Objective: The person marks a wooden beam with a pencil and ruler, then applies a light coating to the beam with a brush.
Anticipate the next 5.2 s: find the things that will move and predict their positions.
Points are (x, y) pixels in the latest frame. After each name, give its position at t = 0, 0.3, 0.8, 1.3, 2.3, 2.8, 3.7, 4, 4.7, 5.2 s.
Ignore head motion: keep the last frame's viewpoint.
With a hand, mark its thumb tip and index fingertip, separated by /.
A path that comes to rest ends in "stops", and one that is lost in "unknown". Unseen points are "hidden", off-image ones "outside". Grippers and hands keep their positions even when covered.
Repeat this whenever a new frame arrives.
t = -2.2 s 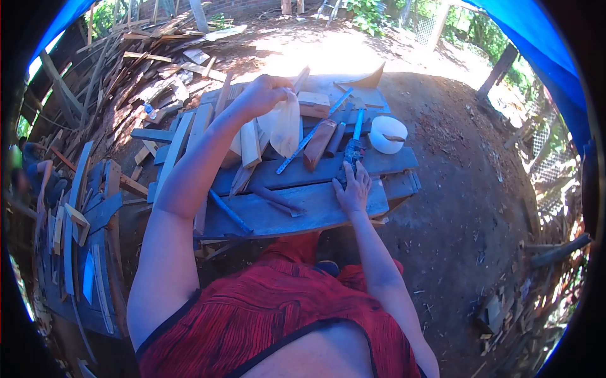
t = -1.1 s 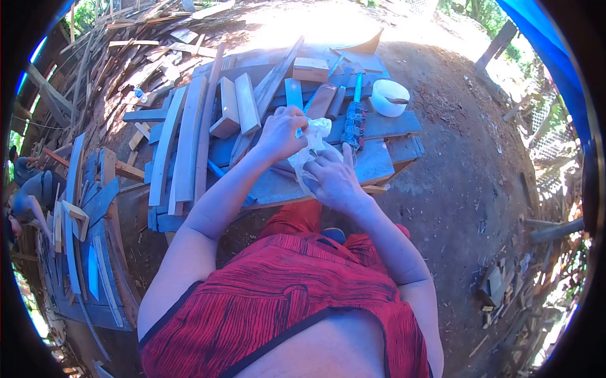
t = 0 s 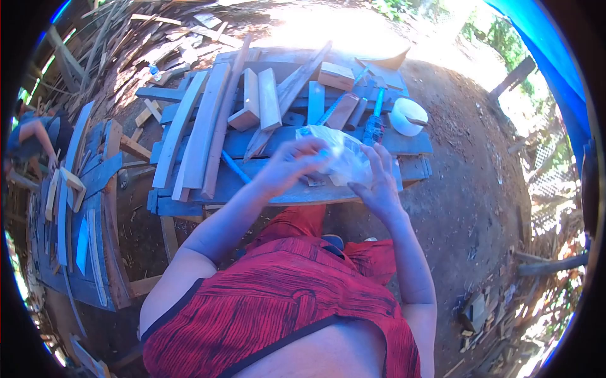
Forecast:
white plastic bag: (339, 156) (325, 154) (348, 158) (318, 85) (307, 63) (332, 99) (324, 104) stops
left hand: (321, 161)/(328, 149) (338, 196)/(349, 180) (336, 166)/(335, 128) (308, 92)/(311, 88) (303, 60)/(302, 59) (321, 105)/(317, 95) (309, 164)/(309, 140) stops
right hand: (357, 182)/(362, 153) (339, 184)/(341, 162) (345, 167)/(339, 160) (367, 175)/(373, 163) unknown

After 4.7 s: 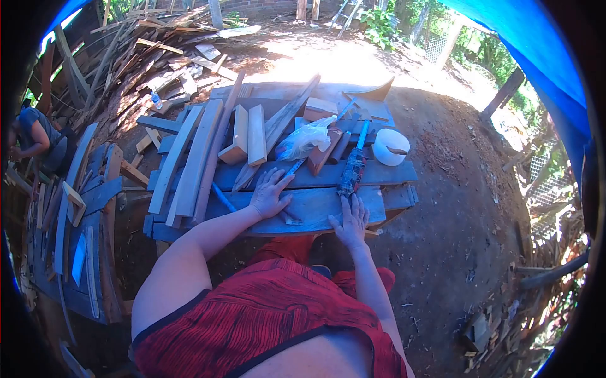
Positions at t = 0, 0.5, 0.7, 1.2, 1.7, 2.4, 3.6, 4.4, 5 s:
left hand: (290, 197)/(292, 176) (290, 197)/(291, 174) (290, 197)/(291, 175) (292, 195)/(292, 173) (455, 299)/(470, 288) (471, 349)/(479, 341) (349, 219)/(353, 206) (286, 190)/(284, 170) (283, 188)/(282, 168)

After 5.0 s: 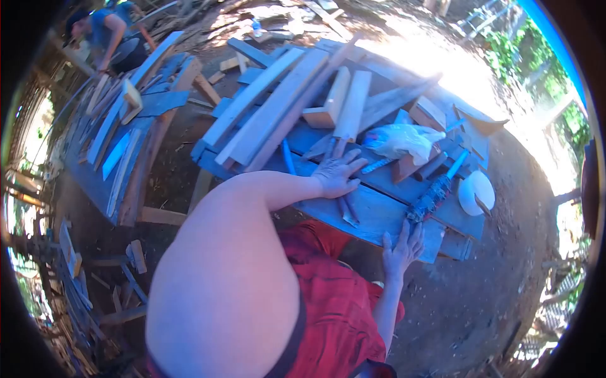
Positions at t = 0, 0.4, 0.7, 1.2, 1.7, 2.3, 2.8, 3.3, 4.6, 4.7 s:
long metal file with wrapped handle: (437, 191) (437, 191) (437, 191) (440, 184) (451, 179) (447, 176) (455, 188) stops
reddish-brown wood block: (411, 165) (411, 165) (411, 165) (411, 165) (411, 165) (411, 165) (411, 165) (425, 160) (371, 150) (371, 151)
left hand: (356, 182)/(365, 161) (356, 182)/(365, 160) (359, 182)/(367, 161) (358, 182)/(366, 160) (358, 182)/(365, 159) (357, 182)/(364, 158) (380, 185)/(388, 156) (423, 180)/(432, 148) (400, 148)/(393, 129) (417, 150)/(415, 132)
right hand: (385, 234)/(406, 220) (385, 234)/(407, 221) (425, 212)/(447, 205) (426, 197)/(442, 186) (439, 186)/(452, 179) (436, 189)/(449, 184) (438, 208)/(455, 205) stops

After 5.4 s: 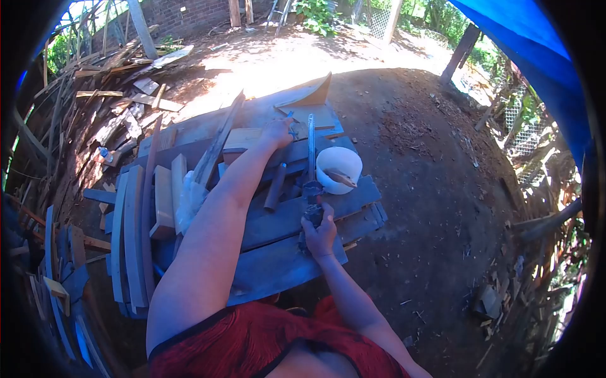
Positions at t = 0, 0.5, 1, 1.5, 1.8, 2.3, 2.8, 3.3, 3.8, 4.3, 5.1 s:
long metal file with wrapped handle: (312, 187) (319, 183) (325, 181) (320, 185) (314, 197) (322, 253) (320, 220) (322, 249) (314, 263) stops
creased brown sandpaper strip: hidden (304, 133) (302, 116) (292, 85) (254, 191) (274, 259) (279, 248) (284, 252) (276, 252) stops
left hand: (291, 137)/(289, 124) (313, 135)/(307, 119) (310, 111)/(296, 94) (267, 64)/(252, 66) (210, 164)/(205, 153) (234, 246)/(238, 239) (264, 257)/(260, 256) (280, 268)/(259, 237) stops
right hand: (305, 219)/(322, 203) (309, 217)/(327, 200) (311, 216)/(330, 199) (311, 216)/(327, 199) (310, 228)/(325, 208) (314, 287)/(323, 269) (314, 243)/(322, 230) (321, 276)/(332, 260) (312, 287)/(325, 277) (312, 283)/(324, 276) (310, 282)/(323, 274)

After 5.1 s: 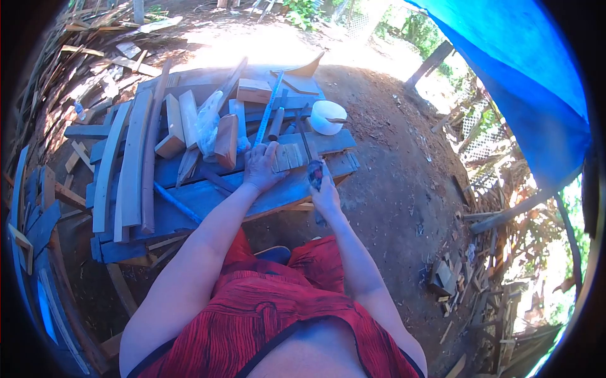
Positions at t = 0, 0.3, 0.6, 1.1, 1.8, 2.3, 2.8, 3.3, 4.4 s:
long metal file with wrapped handle: (313, 166) (319, 187) (311, 160) (316, 175) (314, 165) (321, 196) (320, 196) (313, 160) (323, 194)
right hand: (312, 186)/(322, 181) (317, 210)/(327, 206) (311, 182)/(320, 175) (313, 195)/(322, 190) (312, 187)/(321, 179) (319, 218)/(327, 211) (317, 218)/(325, 212) (312, 183)/(321, 176) (321, 214)/(329, 208)

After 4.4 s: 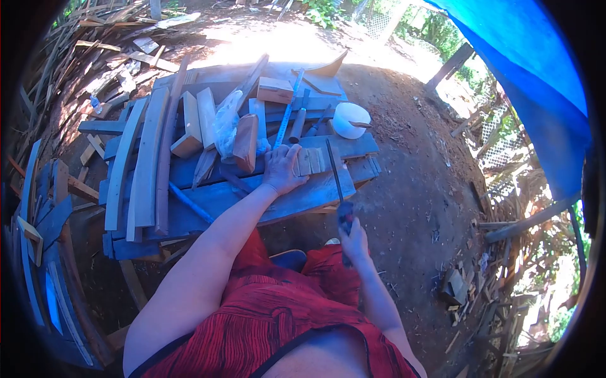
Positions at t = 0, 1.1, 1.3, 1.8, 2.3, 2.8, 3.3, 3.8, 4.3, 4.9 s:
long metal file with wrapped handle: (344, 205) (338, 188) (342, 216) (339, 191) (336, 173) (344, 210) (341, 205) (335, 173) (342, 199) (343, 216)
right hand: (340, 225)/(349, 219) (335, 211)/(345, 204) (339, 236)/(348, 227) (336, 214)/(345, 208) (333, 196)/(342, 190) (343, 231)/(350, 224) (339, 228)/(347, 221) (333, 196)/(342, 191) (338, 221)/(347, 213) (340, 237)/(348, 229)

